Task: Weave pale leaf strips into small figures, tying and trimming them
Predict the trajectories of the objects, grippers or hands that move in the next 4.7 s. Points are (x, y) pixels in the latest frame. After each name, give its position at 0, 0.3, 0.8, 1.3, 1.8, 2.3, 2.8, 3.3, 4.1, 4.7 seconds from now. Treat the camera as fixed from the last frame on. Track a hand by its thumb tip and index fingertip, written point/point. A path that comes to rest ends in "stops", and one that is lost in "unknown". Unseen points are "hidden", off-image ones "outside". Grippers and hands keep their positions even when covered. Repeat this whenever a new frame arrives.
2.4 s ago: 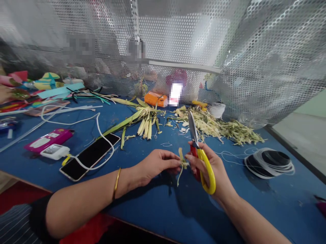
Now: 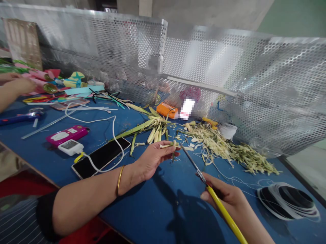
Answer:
scissors with yellow and red handles: (211, 192) (213, 188) (211, 189) (210, 194) (209, 194) (208, 184) (197, 183) (199, 188) stops
small woven leaf figure: (174, 146) (173, 147) (176, 151) (177, 157) (178, 158) (180, 155) (180, 153) (192, 158) (191, 160) (191, 161)
left hand: (178, 147)/(177, 147) (176, 145)/(176, 146) (177, 150)/(178, 153) (176, 160)/(178, 163) (177, 161)/(179, 164) (179, 157)/(180, 155) (182, 160)/(180, 156) (200, 167)/(194, 162) (200, 169)/(193, 167) (198, 172)/(193, 168)
right hand: (198, 193)/(194, 179) (201, 185)/(198, 173) (197, 194)/(199, 171) (198, 196)/(195, 175) (198, 196)/(195, 180) (201, 184)/(204, 172) (201, 183)/(199, 174) (188, 172)/(186, 173) (199, 170)/(198, 177) (195, 173)/(198, 183)

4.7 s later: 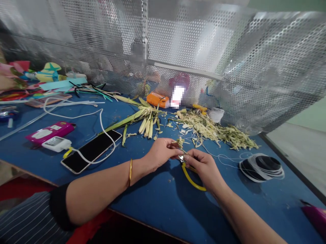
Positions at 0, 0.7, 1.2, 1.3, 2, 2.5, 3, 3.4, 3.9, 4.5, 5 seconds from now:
small woven leaf figure: (180, 145) (179, 146) (179, 146) (179, 146) (180, 145) (182, 146) (188, 152) (188, 153) (189, 150) (187, 151) (185, 153)
left hand: (186, 154)/(181, 151) (186, 154)/(179, 157) (185, 154)/(179, 158) (185, 154)/(179, 158) (185, 151)/(180, 156) (186, 151)/(182, 154) (190, 156)/(188, 160) (194, 155)/(189, 163) (191, 152)/(188, 155) (187, 148)/(185, 152) (186, 148)/(184, 153)
right hand: (183, 154)/(187, 163) (184, 155)/(188, 164) (184, 155)/(186, 163) (184, 154)/(187, 163) (185, 153)/(184, 161) (183, 156)/(184, 164) (187, 151)/(185, 153) (188, 152)/(186, 154) (194, 145)/(190, 141) (187, 150)/(187, 152) (187, 150)/(187, 155)

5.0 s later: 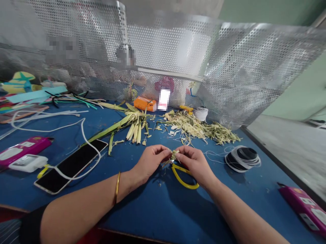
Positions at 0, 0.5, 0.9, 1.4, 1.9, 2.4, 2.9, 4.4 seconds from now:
scissors with yellow and red handles: (178, 167) (178, 167) (178, 167) (178, 167) (178, 167) (178, 167) (176, 166) (167, 169)
small woven leaf figure: (173, 156) (180, 151) (180, 151) (181, 149) (185, 145) (173, 158) (154, 131) (141, 130)
left hand: (173, 150)/(172, 156) (169, 142)/(174, 155) (173, 156)/(173, 159) (177, 158)/(174, 162) (170, 155)/(171, 156) (179, 167)/(175, 170) (160, 136)/(156, 138) (146, 127)/(144, 128)
right hand: (174, 153)/(175, 157) (179, 148)/(181, 151) (178, 149)/(181, 152) (181, 147)/(183, 150) (189, 142)/(191, 144) (175, 154)/(172, 158) (177, 161)/(176, 158) (176, 162)/(167, 161)

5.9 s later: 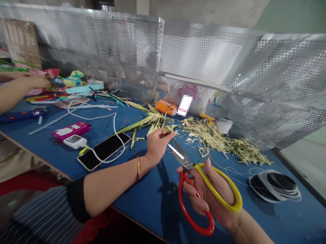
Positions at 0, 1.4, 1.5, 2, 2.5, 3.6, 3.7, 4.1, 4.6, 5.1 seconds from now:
scissors with yellow and red handles: (196, 176) (198, 166) (197, 167) (194, 172) (195, 175) stops
small woven leaf figure: (169, 130) (167, 132) (169, 134) (182, 142) (200, 162) hidden hidden hidden hidden hidden
broad pale leaf husk: hidden hidden hidden hidden hidden hidden hidden (169, 136) (182, 148) (193, 155)
narrow yellow-green leaf: hidden hidden hidden hidden hidden hidden hidden hidden (179, 141) (186, 148)
left hand: (175, 133)/(173, 134) (174, 134)/(172, 136) (176, 136)/(174, 138) (187, 150)/(185, 152) (193, 165)/(190, 167) (157, 140)/(157, 139) (157, 140)/(157, 140) (170, 143)/(170, 146) (180, 158)/(183, 156) (189, 168)/(192, 167)
right hand: (205, 157)/(180, 172) (194, 167)/(196, 160) (196, 170)/(199, 162) (200, 165)/(199, 165) (197, 162)/(198, 165) (191, 168)/(192, 169) (191, 168)/(192, 169) (191, 168)/(191, 167) (196, 161)/(193, 163) (192, 164)/(189, 161)

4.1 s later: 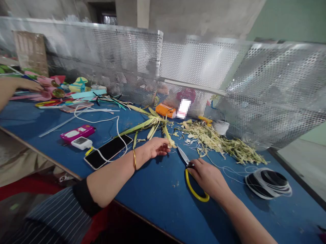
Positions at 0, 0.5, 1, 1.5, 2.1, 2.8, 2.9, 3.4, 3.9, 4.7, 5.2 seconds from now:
broad pale leaf husk: (169, 137) (181, 148) (191, 154) (194, 147) (186, 156) (186, 159) (187, 157) (190, 155) (197, 146) (214, 145) (221, 137)
narrow yellow-green leaf: hidden (177, 140) (184, 147) (166, 135) stops
pale tapered husk piece: hidden hidden hidden hidden hidden hidden hidden hidden (178, 135) (156, 120) (156, 133)
thin whitish leaf strip: hidden hidden hidden hidden hidden hidden hidden hidden (189, 153) (177, 155) (179, 158)
left hand: (170, 144)/(170, 147) (179, 158)/(182, 156) (187, 167)/(191, 166) (165, 132)/(160, 125) (186, 153)/(184, 156) (194, 165)/(187, 159) (190, 161)/(187, 157) (185, 157)/(184, 158) (174, 133)/(173, 137) (153, 118)/(153, 121) (176, 155)/(177, 152)
right hand: (190, 167)/(190, 167) (195, 160)/(192, 162) (190, 162)/(188, 161) (193, 159)/(194, 157) (189, 161)/(189, 168) (188, 162)/(188, 168) (190, 161)/(190, 167) (194, 159)/(195, 164) (206, 159)/(204, 159) (223, 155)/(222, 155) (222, 148)/(222, 147)

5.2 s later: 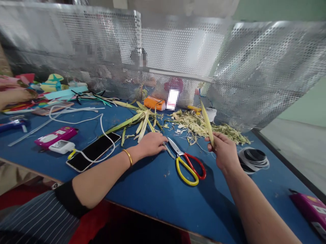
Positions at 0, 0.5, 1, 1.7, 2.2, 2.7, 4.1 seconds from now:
scissors with yellow and red handles: (184, 160) (184, 160) (184, 160) (184, 160) (183, 160) (183, 157) (189, 153)
broad pale leaf husk: (207, 123) (233, 117) (198, 132) (185, 149) (176, 135) (168, 128) (166, 132)
thin whitish leaf strip: (169, 150) (181, 92) hidden hidden hidden hidden hidden
left hand: (166, 147)/(167, 144) (173, 101)/(172, 104) (196, 126)/(199, 124) (177, 151)/(182, 149) (171, 140)/(176, 137) (166, 135)/(168, 130) (167, 137)/(172, 133)
right hand: (208, 135)/(209, 134) (227, 131)/(227, 130) (202, 137)/(200, 134) (189, 142)/(189, 145) (189, 159)/(190, 156) (187, 164)/(180, 151) (181, 152)/(181, 150)

